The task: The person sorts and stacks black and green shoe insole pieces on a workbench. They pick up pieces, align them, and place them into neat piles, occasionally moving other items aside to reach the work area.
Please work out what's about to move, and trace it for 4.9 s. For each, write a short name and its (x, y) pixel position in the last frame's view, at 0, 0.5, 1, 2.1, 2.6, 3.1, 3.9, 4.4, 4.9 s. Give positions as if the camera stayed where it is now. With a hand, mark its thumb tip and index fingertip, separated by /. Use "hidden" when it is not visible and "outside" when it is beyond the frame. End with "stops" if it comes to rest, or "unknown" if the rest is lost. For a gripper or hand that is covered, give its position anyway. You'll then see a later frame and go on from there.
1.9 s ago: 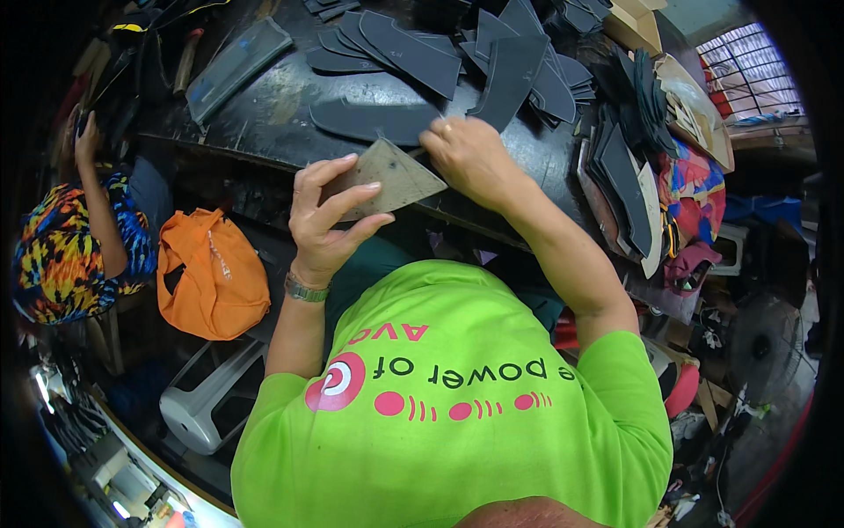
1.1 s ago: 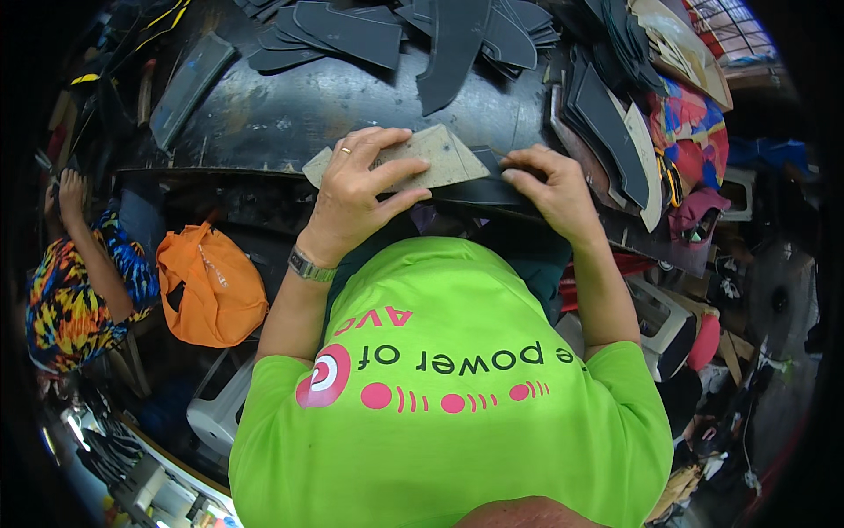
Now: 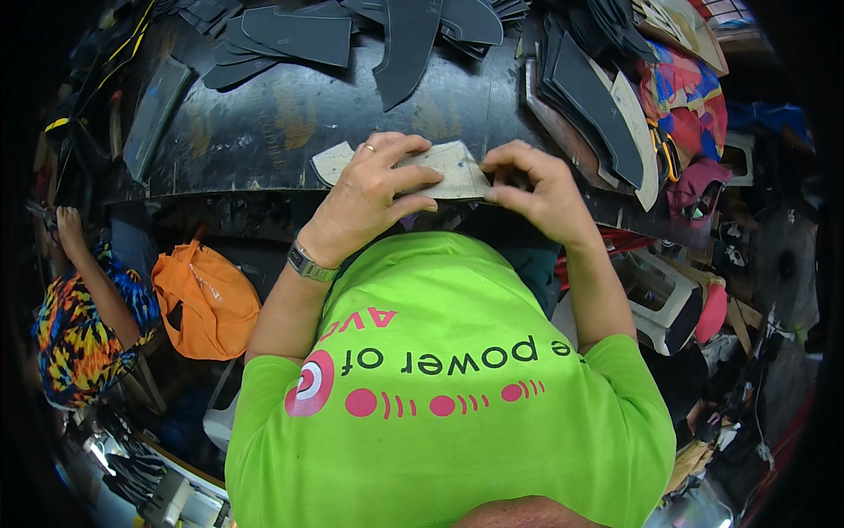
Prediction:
beige cardboard pattern template: (419, 172) (424, 170) (421, 169) (425, 165) (307, 116) (320, 168) (372, 141) stops
single black curved shoe piece: hidden hidden hidden hidden (399, 158) (314, 33) stops
thin marking pen with green grip: hidden (534, 125) (523, 132) (488, 133) hidden hidden (456, 127) (481, 172) (483, 144)
left hand: (429, 205)/(433, 177) (427, 204)/(430, 176) (430, 206)/(435, 174) (431, 197)/(435, 175) (324, 153)/(297, 121) (326, 207)/(302, 182) (424, 154)/(428, 157) (459, 174)/(469, 191) (437, 171)/(453, 186)
right hand: (492, 190)/(487, 166) (527, 130)/(510, 122) (517, 135)/(509, 125) (490, 131)/(492, 127) (461, 163)/(462, 123) (399, 11)/outside (494, 89)/(465, 87) (526, 113)/(505, 108) (533, 113)/(517, 100)

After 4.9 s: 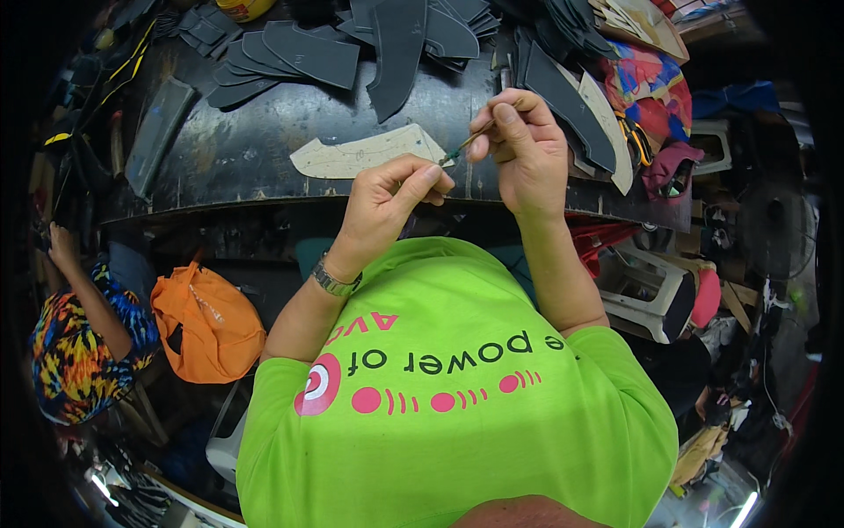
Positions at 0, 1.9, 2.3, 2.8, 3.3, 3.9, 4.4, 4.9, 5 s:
thin marking pen with green grip: (468, 141) (451, 157) (451, 151) (438, 166) (418, 171) (397, 195) (394, 198) (398, 190) (401, 194)
left hand: (430, 169)/(445, 184) (420, 176)/(419, 171) (420, 173)/(425, 170) (416, 179)/(418, 185) (384, 180)/(388, 173) (379, 183)/(386, 179) (378, 188)/(386, 188) (381, 183)/(383, 183) (371, 180)/(373, 183)
right hand: (509, 110)/(494, 101) (486, 136)/(480, 124) (487, 133)/(480, 123) (475, 140)/(467, 132) (449, 167)/(443, 163) (411, 217)/(401, 231) (410, 220)/(402, 234) (417, 213)/(414, 206) (425, 206)/(422, 198)

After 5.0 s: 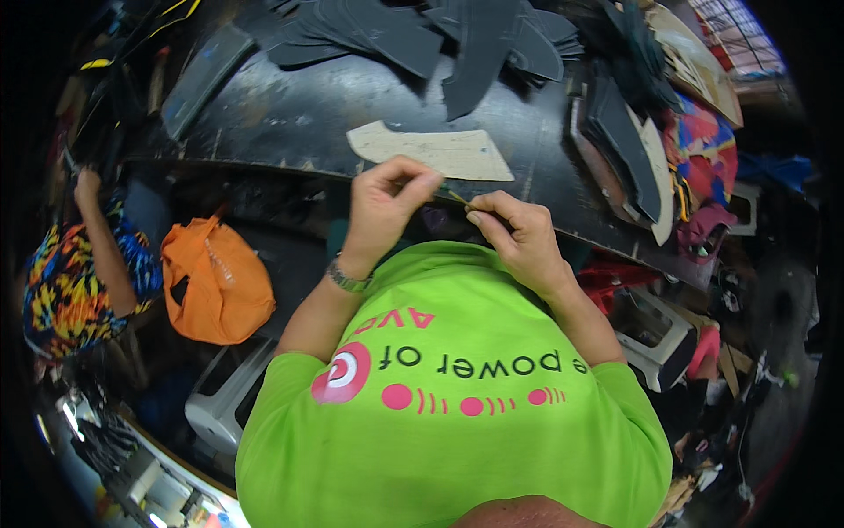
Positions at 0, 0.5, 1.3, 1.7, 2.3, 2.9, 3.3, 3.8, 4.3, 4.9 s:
beige cardboard pattern template: (433, 150) (447, 156) (455, 155) (445, 154) (440, 149) (506, 159) (542, 152) (510, 128) (497, 121) (499, 125)
thin marking pen with green grip: (455, 198) (734, 250) (698, 242) hidden hidden hidden hidden hidden hidden hidden
stack of black green-backed shoe pieces: (622, 145) (622, 145) (622, 145) (622, 145) (622, 145) (622, 145) (622, 145) (617, 134) (615, 127) (607, 124)
bunch of beige cardboard templates: (658, 178) (658, 178) (658, 178) (658, 178) (658, 178) (658, 178) (658, 177) (696, 164) stops
left hand: (428, 176)/(429, 180) (368, 123)/(368, 121) (393, 132)/(390, 131) (372, 129)/(372, 131) (399, 164)/(403, 117) (447, 168)/(440, 153) (514, 168)/(524, 141) (488, 148)/(491, 119) (479, 147)/(482, 117) (481, 152)/(484, 118)
right hand: (476, 215)/(475, 206) (731, 260)/(733, 257) (708, 231)/(708, 234) (553, 176)/(555, 154) (467, 177)/(465, 132) (667, 190)/(675, 182) (648, 211)/(665, 205) (625, 171)/(651, 146) (613, 177)/(638, 153) (614, 171)/(641, 142)

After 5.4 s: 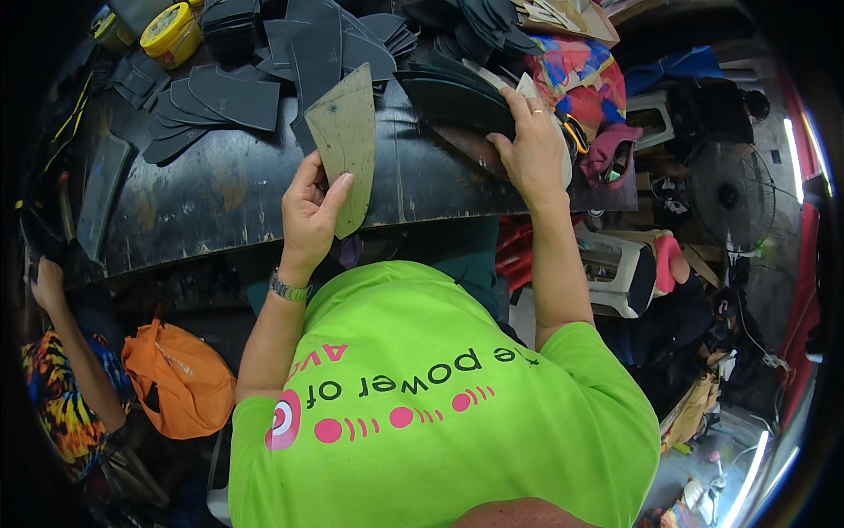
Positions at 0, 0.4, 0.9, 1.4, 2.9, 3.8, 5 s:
beige cardboard pattern template: (346, 148) (345, 150) (304, 158) (298, 179) (327, 179) (363, 123) (528, 85)
stack of black green-backed shoe pieces: (455, 95) (448, 122) (485, 84) (372, 149) (342, 135) stops
bunch of beige cardboard templates: (529, 90) (529, 90) (529, 90) (529, 90) (484, 104) (443, 129) (571, 125)
left hand: (346, 178)/(340, 145) (346, 181)/(339, 149) (311, 189)/(304, 163) (304, 214)/(297, 185) (329, 216)/(323, 185) (370, 156)/(383, 125) (563, 135)/(549, 113)
right hand: (498, 133)/(507, 94) (504, 142)/(494, 109) (495, 132)/(502, 92) (394, 181)/(408, 131) (484, 133)/(505, 79) (445, 125)/(450, 89) (553, 119)/(563, 86)

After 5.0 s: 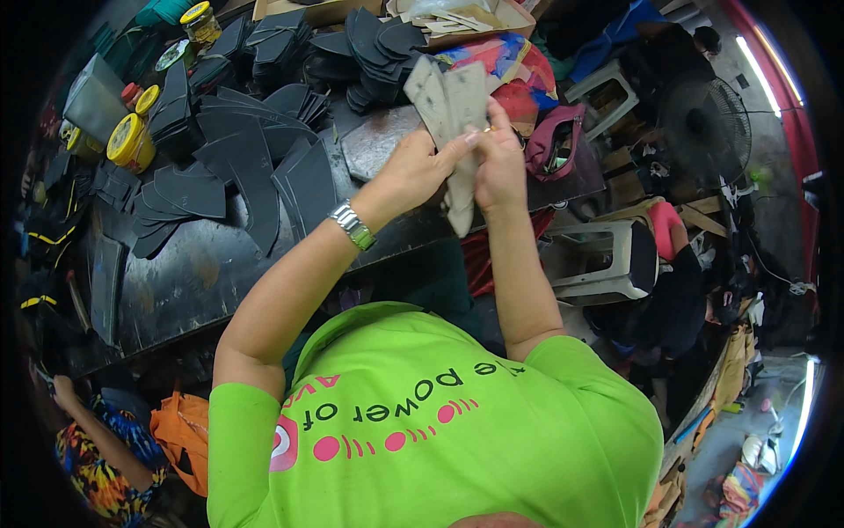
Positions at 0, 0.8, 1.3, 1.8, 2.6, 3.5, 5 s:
stack of black green-backed shoe pieces: (307, 187) (307, 187) (307, 187) (307, 187) (307, 187) (317, 203) (317, 184)
bunch of beige cardboard templates: (462, 132) (516, 120) (505, 140) (499, 124) hidden hidden hidden
left hand: (475, 142)/(462, 125) (499, 67)/(480, 63) (465, 92)/(456, 94) (482, 58)/(490, 52) (281, 264)/(277, 252) (313, 256)/(291, 219) (165, 209)/(131, 223)
right hand: (468, 129)/(473, 92) (534, 132)/(529, 115) (513, 143)/(514, 118) (508, 126)/(509, 107) (461, 136)/(461, 136) (329, 232)/(305, 197) (198, 254)/(179, 223)

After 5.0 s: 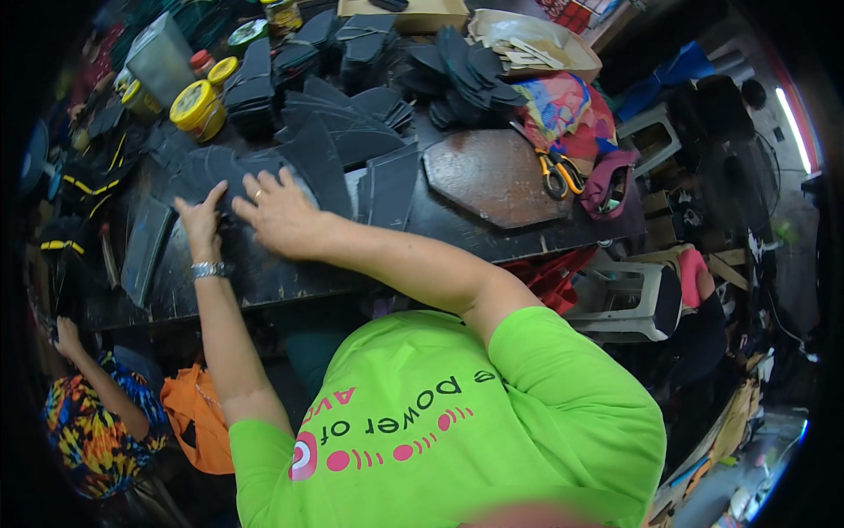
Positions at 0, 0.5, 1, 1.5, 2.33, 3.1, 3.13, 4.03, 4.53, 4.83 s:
stack of black green-backed shoe pieces: (389, 189) (378, 200) (380, 214) (379, 235) (437, 202) (491, 169) stops
fanned pile of black shoe pieces: (218, 178) (204, 228) (215, 227) stops
long black curved shoe piece: (319, 161) (319, 161) (319, 161) (322, 172) (346, 157) (344, 171) (344, 171) (347, 186) (349, 187) (347, 234)
bunch of black and green shoe pieces: (468, 73) (468, 73) (468, 73) (468, 73) (468, 73) (467, 69) (464, 68) (471, 73) (505, 20) (297, 167)
left hand: (224, 183)/(182, 190) (192, 227)/(149, 228) (315, 252)/(289, 216) (337, 201)/(294, 164) (351, 175)/(303, 135) (344, 208)/(304, 160) (344, 212)/(305, 163) (344, 218)/(327, 182) (350, 215)/(336, 180) (291, 256)/(318, 192)
right hand: (257, 234)/(241, 200) (374, 245)/(356, 233) (417, 219)/(410, 181) (410, 210)/(356, 201) (478, 205)/(457, 186) (463, 105)/(487, 53) (453, 105)/(480, 47) (473, 93)/(468, 70) (530, 50)/(530, 19) (382, 210)/(348, 195)

